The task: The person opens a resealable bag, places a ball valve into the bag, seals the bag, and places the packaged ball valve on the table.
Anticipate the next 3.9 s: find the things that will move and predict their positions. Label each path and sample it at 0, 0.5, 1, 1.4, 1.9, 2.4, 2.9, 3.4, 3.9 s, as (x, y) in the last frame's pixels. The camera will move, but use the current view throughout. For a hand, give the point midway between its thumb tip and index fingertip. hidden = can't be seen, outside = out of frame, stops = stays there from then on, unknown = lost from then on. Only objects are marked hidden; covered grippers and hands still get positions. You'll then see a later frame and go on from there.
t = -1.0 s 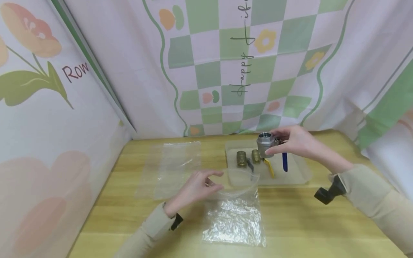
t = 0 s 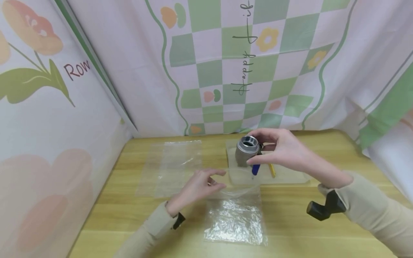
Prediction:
silver ball valve with blue handle: (248, 152) (241, 163) (239, 170) (241, 173) (241, 177) (239, 184) (237, 190) (235, 195) (233, 198)
clear resealable plastic bag: (236, 209) (239, 210) (241, 209) (241, 210) (240, 211) (241, 213) (241, 216) (242, 217) (238, 217)
left hand: (234, 180) (236, 179) (236, 178) (236, 179) (237, 180) (239, 183) (241, 187) (240, 190) (236, 188)
right hand: (255, 151) (248, 161) (246, 170) (246, 173) (247, 177) (247, 187) (247, 193) (245, 197) (249, 193)

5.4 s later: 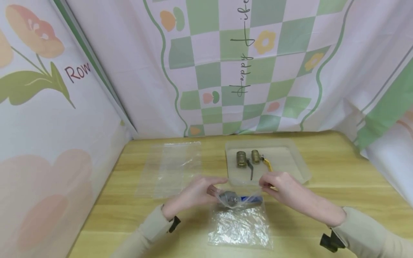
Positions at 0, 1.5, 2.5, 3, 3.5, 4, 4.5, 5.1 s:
silver ball valve with blue handle: (232, 199) (229, 200) (231, 213) stops
clear resealable plastic bag: (239, 216) (240, 205) (241, 197) (242, 192) stops
left hand: (232, 191) (219, 182) (219, 168) (218, 166) (223, 166) (223, 167) (220, 165) (226, 167)
right hand: (269, 188) (274, 181) (284, 168) (287, 164) (286, 165) (280, 166) stops

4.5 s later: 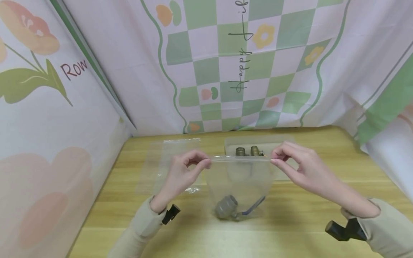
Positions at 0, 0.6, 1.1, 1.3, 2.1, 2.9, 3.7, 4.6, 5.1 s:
left hand: (219, 162) (225, 164) (229, 166) (229, 165) (231, 166) (233, 167) (238, 170) (241, 171) (241, 173)
right hand: (280, 162) (278, 163) (278, 164) (277, 165) (272, 168) (264, 168) (259, 171) (251, 172) (251, 175)

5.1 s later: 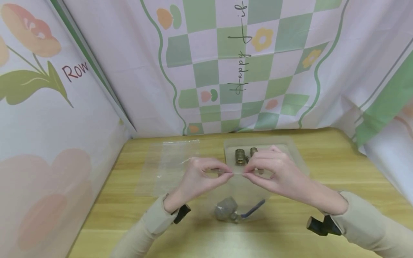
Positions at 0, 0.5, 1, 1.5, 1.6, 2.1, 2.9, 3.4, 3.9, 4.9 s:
silver ball valve with blue handle: (228, 210) (228, 210) (228, 210) (228, 210) (227, 209) (226, 208) (225, 207) (224, 207) (222, 208) (216, 211)
clear resealable plastic bag: (238, 196) (238, 195) (237, 193) (237, 192) (236, 192) (237, 190) (237, 189) (234, 189) (231, 189) (226, 186)
left hand: (240, 174) (231, 172) (220, 168) (215, 168) (214, 167) (214, 164) (220, 165) (223, 167) (221, 168) (201, 156)
right hand: (251, 175) (262, 173) (272, 168) (279, 170) (280, 171) (281, 167) (283, 169) (264, 173) (258, 185) (251, 200)

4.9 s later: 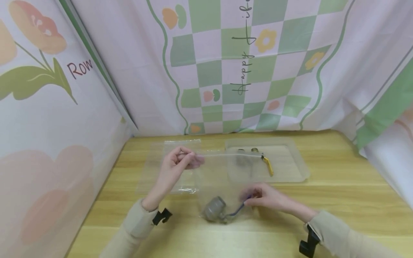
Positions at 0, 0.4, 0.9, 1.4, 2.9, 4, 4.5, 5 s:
silver ball valve with blue handle: (217, 210) (217, 209) (220, 213) (229, 219) (261, 229) (298, 219) (308, 215) (317, 211)
clear resealable plastic bag: (228, 186) (225, 183) (226, 184) (237, 188) (269, 193) (311, 187) (323, 185) (330, 180)
left hand: (204, 155) (201, 151) (203, 151) (213, 153) (213, 170) (191, 171) (181, 170) (177, 170)
right hand: (252, 200) (251, 199) (255, 201) (264, 204) (301, 215) (344, 209) (354, 206) (362, 201)

